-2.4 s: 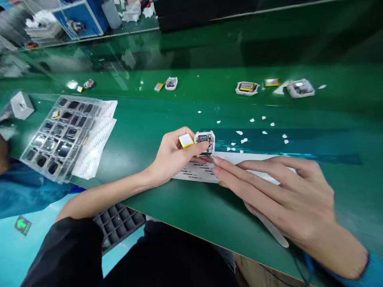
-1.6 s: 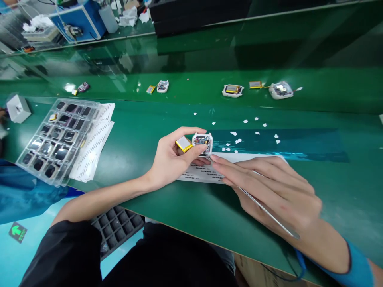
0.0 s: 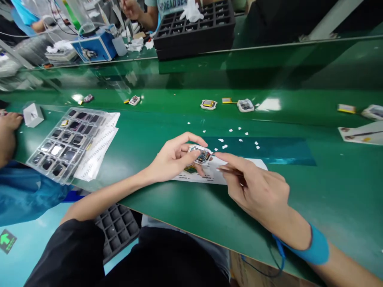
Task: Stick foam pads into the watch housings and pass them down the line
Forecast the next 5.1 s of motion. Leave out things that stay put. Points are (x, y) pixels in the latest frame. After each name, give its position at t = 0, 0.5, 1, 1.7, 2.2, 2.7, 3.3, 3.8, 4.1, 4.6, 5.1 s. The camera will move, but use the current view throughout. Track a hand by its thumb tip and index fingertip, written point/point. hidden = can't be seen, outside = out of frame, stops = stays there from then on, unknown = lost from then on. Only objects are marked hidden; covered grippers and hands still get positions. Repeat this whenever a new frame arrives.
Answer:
metal tweezers: (232, 171) (219, 180) (225, 178) (225, 187) (239, 147) (219, 180) (216, 186) (211, 192) (224, 169) (245, 154) (237, 151)
white watch housing with battery: (200, 155) (199, 156) (195, 158) (198, 167) (196, 162) (197, 159) (195, 161) (196, 160) (197, 162) (196, 160) (198, 168)
left hand: (212, 155)/(204, 148) (204, 161)/(214, 155) (204, 160)/(209, 160) (208, 171)/(210, 172) (207, 168)/(207, 166) (206, 168)/(201, 163) (206, 173)/(201, 164) (204, 167)/(199, 167) (205, 171)/(202, 170) (208, 169)/(207, 167) (202, 175)/(206, 175)
right hand: (228, 164)/(212, 157) (212, 164)/(207, 160) (222, 163)/(210, 164) (228, 169)/(207, 166) (245, 147)/(233, 137) (230, 169)/(206, 160) (226, 172)/(201, 164) (224, 174)/(201, 165) (208, 166)/(206, 167) (226, 154)/(220, 169) (224, 145)/(222, 168)

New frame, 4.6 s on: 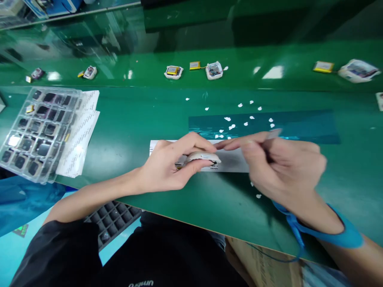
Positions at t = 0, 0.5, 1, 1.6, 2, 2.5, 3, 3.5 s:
metal tweezers: (263, 137) (251, 133) (248, 134) (281, 134) (274, 135) (270, 136) (314, 134) (241, 136)
white watch housing with battery: (202, 159) (200, 162) (201, 162) (209, 159) (211, 161) (210, 161) (201, 149) (191, 141)
left hand: (213, 160)/(211, 157) (203, 165)/(208, 163) (204, 164)/(208, 162) (215, 171)/(222, 153) (219, 174)/(226, 154) (219, 174)/(225, 152) (205, 149)/(212, 140) (189, 142)/(193, 140)
right hand: (237, 138)/(227, 157) (235, 127)/(228, 154) (229, 131)/(224, 152) (254, 129)/(238, 149) (248, 131)/(233, 151) (246, 131)/(232, 148) (275, 125)/(251, 137) (223, 137)/(210, 139)

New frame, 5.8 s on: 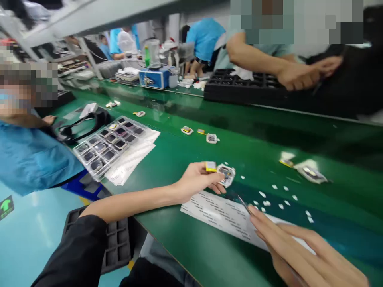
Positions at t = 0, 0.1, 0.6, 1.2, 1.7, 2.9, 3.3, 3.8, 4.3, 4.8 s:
metal tweezers: hidden (276, 255) (283, 259) (284, 256) (279, 253) outside (306, 247) (281, 251) (272, 248) (275, 249)
white watch housing with battery: (225, 175) (226, 181) (241, 192) (243, 190) (240, 186) (234, 148) stops
white watch housing with battery: (211, 138) (211, 138) (211, 138) (211, 138) (211, 138) (200, 140) (250, 224) (243, 221) (239, 219) (236, 217)
left hand: (239, 178)/(221, 177) (239, 182)/(218, 179) (252, 200)/(221, 192) (249, 196)/(236, 189) (245, 190)/(234, 176) (207, 142)/(205, 138) (269, 218)/(265, 207) (261, 219)/(254, 214) (254, 216)/(256, 216) (253, 213)/(253, 213)

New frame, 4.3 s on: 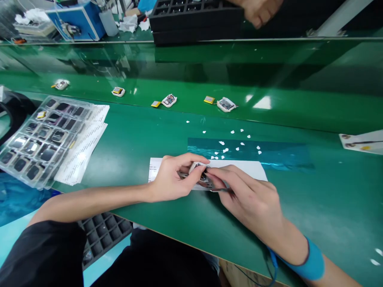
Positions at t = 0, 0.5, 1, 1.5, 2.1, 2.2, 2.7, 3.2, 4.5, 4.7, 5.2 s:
metal tweezers: (221, 190) (223, 190) (234, 180) (235, 178) (233, 184) (231, 184) (232, 190) (222, 193) (269, 168) (263, 162) (243, 165)
white watch housing with battery: (200, 172) (201, 172) (204, 172) (203, 172) (204, 174) (203, 174) (203, 174) (201, 171) (209, 186) (208, 188) (202, 184)
left hand: (206, 168)/(209, 166) (206, 165)/(208, 164) (211, 173)/(212, 167) (210, 172)/(211, 166) (210, 174)/(213, 169) (211, 174)/(213, 169) (210, 175)/(209, 168) (209, 173)/(199, 163) (214, 188)/(220, 186) (205, 189)/(210, 188) (196, 184)/(204, 185)
right hand: (218, 175)/(208, 173) (220, 176)/(207, 171) (223, 168)/(217, 165) (222, 166)/(215, 165) (233, 172)/(208, 165) (232, 172)/(210, 165) (237, 169)/(214, 164) (228, 174)/(212, 159) (252, 145)/(259, 182) (268, 134)/(251, 165) (238, 147)/(227, 172)

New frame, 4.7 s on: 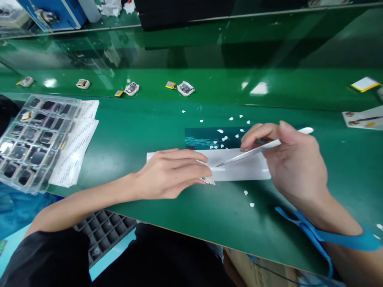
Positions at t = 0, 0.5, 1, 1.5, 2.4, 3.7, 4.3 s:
metal tweezers: (264, 147) (243, 151) (241, 149) (260, 141) (257, 151) (249, 151) (247, 152)
white watch housing with battery: (206, 180) (199, 176) (200, 176) (203, 178) (205, 174) (205, 177) (204, 178)
left hand: (204, 181)/(209, 179) (195, 176)/(204, 175) (193, 176)/(202, 176) (196, 174)/(206, 175) (206, 183)/(226, 161) (206, 186)/(223, 163) (205, 184)/(224, 164)
right hand: (270, 115)/(252, 150) (237, 132)/(226, 160) (221, 147)/(226, 166) (245, 137)/(240, 150) (234, 148)/(224, 166) (230, 147)/(219, 163) (224, 150)/(218, 164)

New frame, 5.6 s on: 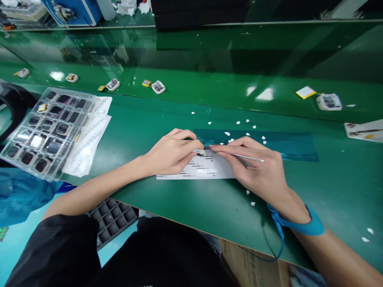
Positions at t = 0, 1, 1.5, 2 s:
metal tweezers: (241, 156) (232, 177) (227, 186) (227, 186)
white watch housing with battery: (200, 151) (194, 133) (191, 140) (195, 140)
left hand: (195, 152)/(200, 151) (194, 135)/(189, 137) (205, 144)/(183, 148) (204, 147)/(192, 140)

